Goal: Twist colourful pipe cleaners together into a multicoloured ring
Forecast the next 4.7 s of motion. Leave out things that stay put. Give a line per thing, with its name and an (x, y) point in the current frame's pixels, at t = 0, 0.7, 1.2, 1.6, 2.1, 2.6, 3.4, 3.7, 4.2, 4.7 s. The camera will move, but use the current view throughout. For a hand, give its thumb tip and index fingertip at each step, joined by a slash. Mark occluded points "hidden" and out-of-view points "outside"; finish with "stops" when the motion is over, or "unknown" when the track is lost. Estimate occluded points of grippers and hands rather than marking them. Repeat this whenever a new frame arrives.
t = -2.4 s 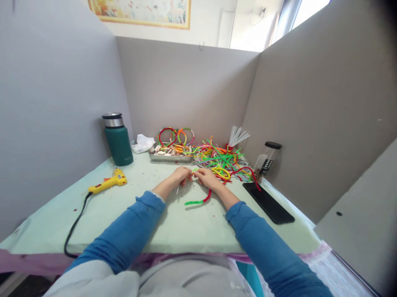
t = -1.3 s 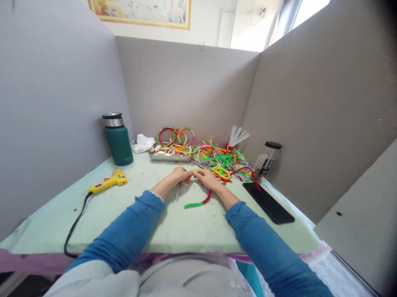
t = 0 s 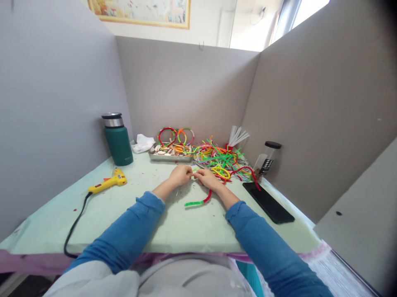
multicoloured pipe cleaner hoop: (209, 196) (209, 196) (208, 195) (207, 194) (207, 192) (205, 185) stops
right hand: (195, 175)/(196, 180) (196, 175)/(196, 180) (196, 173)/(195, 178) (198, 170)/(196, 176) (199, 169)/(197, 175) (199, 168)/(197, 173) (198, 172)/(197, 175) (200, 167)/(197, 171) (197, 172)/(196, 174) (197, 173)/(196, 176)

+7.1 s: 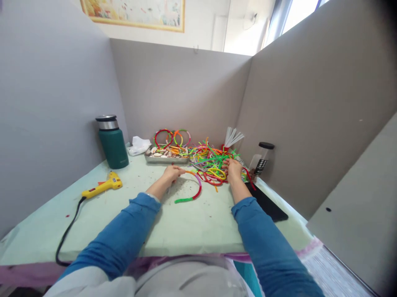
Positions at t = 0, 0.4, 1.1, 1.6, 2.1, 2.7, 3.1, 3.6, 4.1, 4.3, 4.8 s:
lime green pipe cleaner: hidden hidden hidden hidden hidden hidden hidden hidden (219, 160) (217, 163) (213, 175)
right hand: (229, 161)/(226, 159) (228, 161)/(224, 159) (228, 161)/(224, 159) (226, 161)/(222, 160) (212, 166)/(214, 170) (219, 165)/(218, 162) (220, 166)/(216, 164) (218, 170)/(219, 171) (219, 161)/(219, 162) (217, 163)/(218, 166) (208, 167)/(207, 172)

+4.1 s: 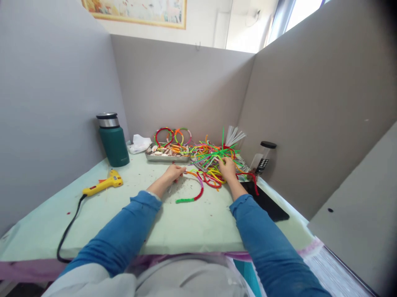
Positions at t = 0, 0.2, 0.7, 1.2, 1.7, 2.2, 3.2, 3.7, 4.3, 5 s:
multicoloured pipe cleaner hoop: (202, 184) (202, 184) (202, 184) (206, 190) stops
lime green pipe cleaner: (220, 159) (218, 162) (214, 174) (196, 176) (200, 166) (207, 161) (197, 168) (197, 164) (211, 154) (213, 159)
left hand: (188, 168)/(185, 174) (188, 169)/(184, 174) (191, 172)/(187, 174) (195, 175)/(192, 180) (196, 178)/(193, 179) (195, 180)/(194, 181) (193, 164)/(195, 173) (195, 170)/(193, 172) (198, 173)/(194, 177) (196, 172)/(193, 172)
right hand: (221, 160)/(220, 161) (218, 162)/(219, 165) (209, 166)/(208, 170) (196, 169)/(198, 174) (198, 165)/(198, 170) (207, 160)/(206, 163) (201, 168)/(195, 167) (200, 164)/(198, 162) (199, 163)/(196, 167) (197, 166)/(198, 172)

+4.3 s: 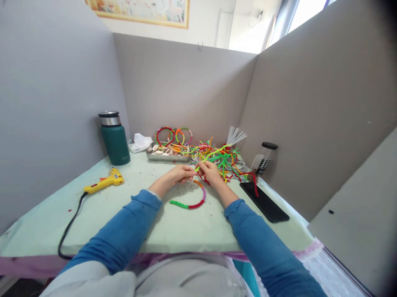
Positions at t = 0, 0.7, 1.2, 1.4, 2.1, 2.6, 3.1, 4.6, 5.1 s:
lime green pipe cleaner: (212, 154) (213, 159) (216, 158) (215, 158) (194, 150) (190, 146) (185, 147) (192, 150) (191, 151)
red-handled scissors: hidden hidden hidden hidden (206, 172) (211, 171) (206, 169) (199, 168) (199, 168)
left hand: (198, 173)/(195, 177) (196, 172)/(193, 172) (196, 172)/(194, 171) (196, 173)/(194, 173) (190, 167)/(187, 166) (187, 165)/(184, 164) (184, 164)/(181, 163) (183, 163)/(181, 163) (180, 163)/(180, 163)
right hand: (200, 163)/(197, 167) (197, 166)/(198, 172) (198, 165)/(199, 171) (198, 165)/(198, 170) (208, 176)/(210, 172) (207, 168)/(208, 166) (203, 176)/(204, 165) (204, 174)/(201, 165) (204, 174)/(201, 166)

